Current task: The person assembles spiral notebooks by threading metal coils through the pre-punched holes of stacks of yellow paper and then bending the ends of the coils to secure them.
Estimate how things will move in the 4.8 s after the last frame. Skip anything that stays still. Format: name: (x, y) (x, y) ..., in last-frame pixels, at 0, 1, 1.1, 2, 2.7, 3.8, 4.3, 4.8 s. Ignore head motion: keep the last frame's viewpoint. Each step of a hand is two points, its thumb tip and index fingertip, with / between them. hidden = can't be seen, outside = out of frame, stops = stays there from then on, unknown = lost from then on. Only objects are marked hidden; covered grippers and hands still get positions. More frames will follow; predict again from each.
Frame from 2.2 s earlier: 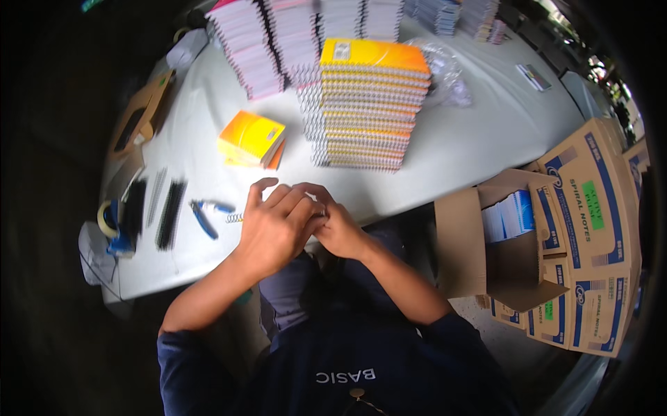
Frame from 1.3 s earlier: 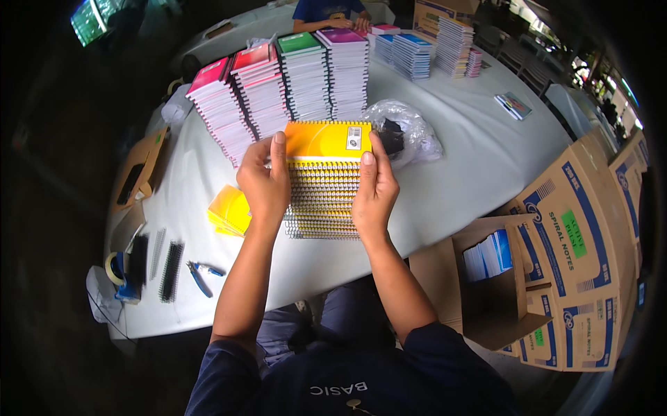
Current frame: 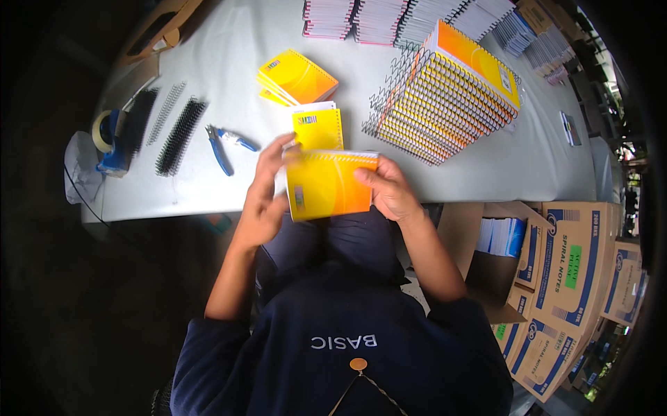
yellow notebook: (331, 185) (331, 154) (337, 153) (336, 155) (337, 153) (325, 166) (318, 193) (315, 188)
black spiral coil: hidden hidden hidden (188, 109) (261, 148) (254, 139) (272, 171) (269, 158)
left hand: (295, 195)/(300, 164) (300, 155)/(306, 138) (303, 158)/(310, 139) (195, 110)/(183, 109) (281, 144)/(274, 150) (312, 166)/(284, 105) (310, 234)/(288, 170) (317, 246)/(304, 184)
right hand: (361, 172)/(348, 161) (343, 161)/(342, 151) (343, 161)/(339, 149) (344, 160)/(336, 145) (346, 159)/(339, 144) (335, 173)/(328, 157) (325, 192)/(315, 179) (318, 191)/(310, 170)

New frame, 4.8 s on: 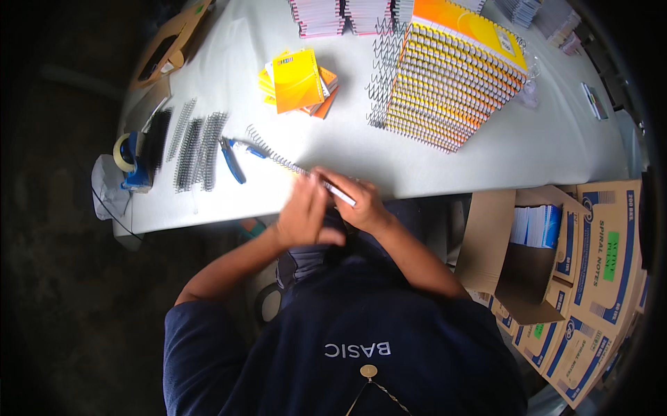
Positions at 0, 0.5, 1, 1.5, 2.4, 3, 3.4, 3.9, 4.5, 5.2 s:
yellow notebook: (328, 187) (327, 188) (324, 177) (324, 174) (320, 170) (505, 2) (475, 27) stops
yellow notebook: (297, 80) (297, 80) (297, 80) (297, 80) (297, 80) (297, 80) (297, 80) (292, 85) (339, 156) (340, 158)
black spiral coil: (283, 161) (294, 171) (296, 164) (315, 166) (314, 165) (492, 8) (462, 42) stops
left hand: (337, 247)/(319, 185) (355, 216)/(312, 152) (366, 193)/(344, 161) (351, 193)/(352, 162) (349, 181)/(352, 171) (449, 1)/outside outside (301, 113)/(307, 91) (302, 163)/(294, 130) (209, 140)/(199, 142)
right hand: (333, 190)/(320, 169) (328, 205)/(337, 147) (327, 190)/(321, 180) (332, 185)/(324, 172) (334, 180)/(331, 175) (552, 60)/(552, 32) (521, 67)/(525, 47) (424, 151)/(427, 115) (352, 155)/(354, 145) (348, 161)/(337, 147)

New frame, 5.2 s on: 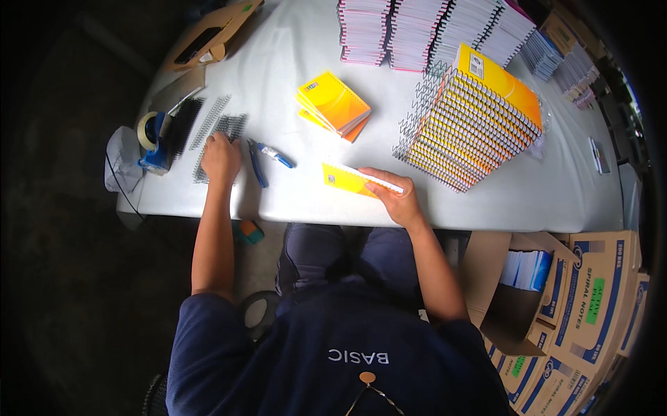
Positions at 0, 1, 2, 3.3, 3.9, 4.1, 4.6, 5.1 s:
yellow notebook: (361, 181) (365, 179) (364, 174) (360, 177) (340, 207) (347, 209) (337, 219) (347, 215)
black spiral coil: hidden hidden (295, 160) (292, 151) (282, 171) (296, 178) (295, 186) (309, 185)
left hand: (235, 139)/(224, 139) (239, 140)/(230, 141) (310, 163)/(308, 161) (320, 156)/(318, 140) (323, 200)/(283, 143) (328, 260)/(318, 208) (340, 228)/(303, 161) (345, 263)/(334, 199)
right hand: (368, 184)/(360, 171) (370, 184)/(363, 169) (371, 181)/(366, 165) (367, 184)/(362, 168) (350, 210)/(341, 194) (357, 213)/(346, 196) (346, 216)/(339, 203) (354, 215)/(346, 201)

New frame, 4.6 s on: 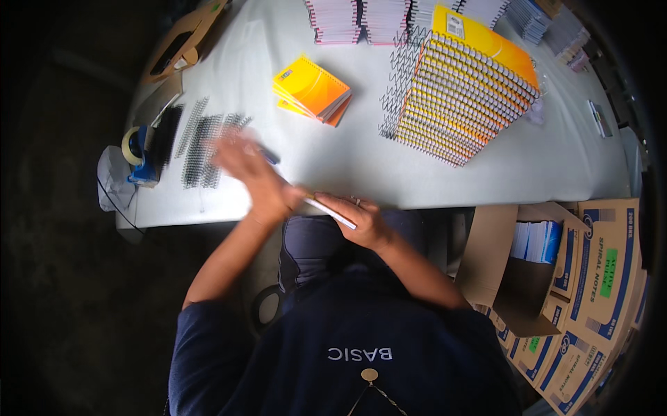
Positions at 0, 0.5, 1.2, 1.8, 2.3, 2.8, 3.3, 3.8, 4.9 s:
yellow notebook: (326, 209) (336, 204) (329, 186) (323, 182) (337, 178) hidden (488, 42) stops
yellow notebook: (312, 85) (312, 85) (312, 85) (312, 85) (312, 85) (312, 85) (312, 85) (324, 123) (338, 173)
black spiral coil: (276, 182) (290, 179) (304, 175) (306, 178) (323, 173) outside (475, 24) (481, 23) hidden
left hand: (330, 219)/(280, 155) (340, 255)/(317, 190) (357, 201)/(353, 170) (346, 195)/(350, 181) (360, 196)/(362, 168) outside (430, 15)/(411, 18) (335, 158)/(344, 141) (216, 132)/(208, 136)
right hand: (335, 205)/(325, 193) (344, 203)/(332, 190) (328, 198)/(342, 146) (327, 191)/(344, 137) (339, 191)/(358, 135) (576, 73)/(569, 59) (523, 75)/(528, 71) (380, 154)/(370, 144) (347, 180)/(334, 162)

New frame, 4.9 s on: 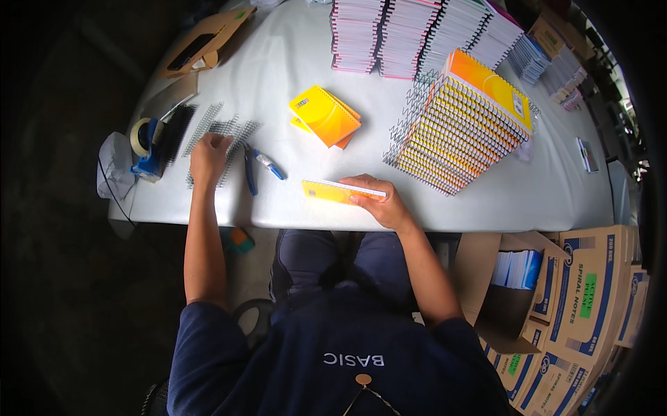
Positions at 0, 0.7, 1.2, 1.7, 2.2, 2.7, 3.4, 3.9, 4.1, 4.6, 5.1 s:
yellow notebook: (343, 192) (347, 182) (349, 182) (347, 185) (335, 205) (344, 217) (341, 200) (342, 200) (339, 206) (342, 220) (341, 208)
black spiral coil: (219, 149) (278, 177) (279, 176) (283, 170) (268, 169) (280, 185) (281, 165) (284, 163) (281, 172) (293, 194) (307, 178)
left hand: (229, 138)/(220, 141) (295, 168)/(291, 181) (297, 170)/(292, 185) (305, 185)/(310, 164) (317, 196)/(266, 143) (327, 260)/(311, 210) (315, 156)/(310, 162) (320, 157)/(307, 136) (327, 208)/(300, 157) (331, 262)/(327, 210) (348, 267)/(344, 205)
right hand: (351, 199)/(341, 182) (360, 192)/(349, 173) (356, 188)/(348, 173) (354, 192)/(347, 176) (343, 213)/(337, 197) (349, 221)/(342, 205) (350, 207)/(344, 195) (350, 207)/(346, 191) (348, 213)/(343, 196) (348, 222)/(337, 205) (342, 216)/(340, 196)

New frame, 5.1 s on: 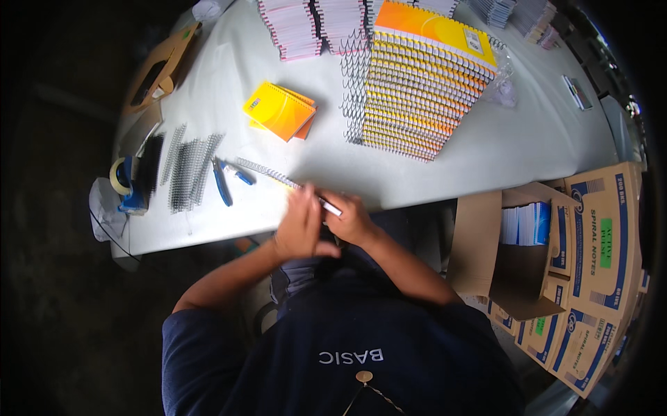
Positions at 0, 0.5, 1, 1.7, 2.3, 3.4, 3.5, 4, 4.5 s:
yellow notebook: (315, 200) (308, 191) (300, 188) (424, 20) (431, 37) (449, 34) stops
yellow notebook: (279, 110) (279, 110) (279, 110) (279, 110) (279, 110) (321, 185) (323, 179) (322, 174) (322, 180)
black spiral coil: (277, 177) (287, 179) (285, 184) (412, 30) (419, 55) (439, 47) stops
black spiral coil: hidden hidden hidden hidden hidden (204, 156) (192, 152) (251, 183) (246, 174)
left hand: (335, 259)/(316, 197) (335, 208)/(335, 178) (325, 201)/(331, 185) (359, 24)/outside outside/(369, 32) (217, 152)/(208, 155) (204, 153)/(197, 157) (264, 175)/(264, 182) (269, 175)/(266, 168)
right hand: (317, 208)/(310, 188) (319, 201)/(312, 188) (312, 196)/(306, 189) (515, 67)/(500, 42) (491, 66)/(489, 56) (328, 188)/(319, 174) (332, 182)/(324, 172) (330, 181)/(318, 165) (332, 185)/(320, 171)

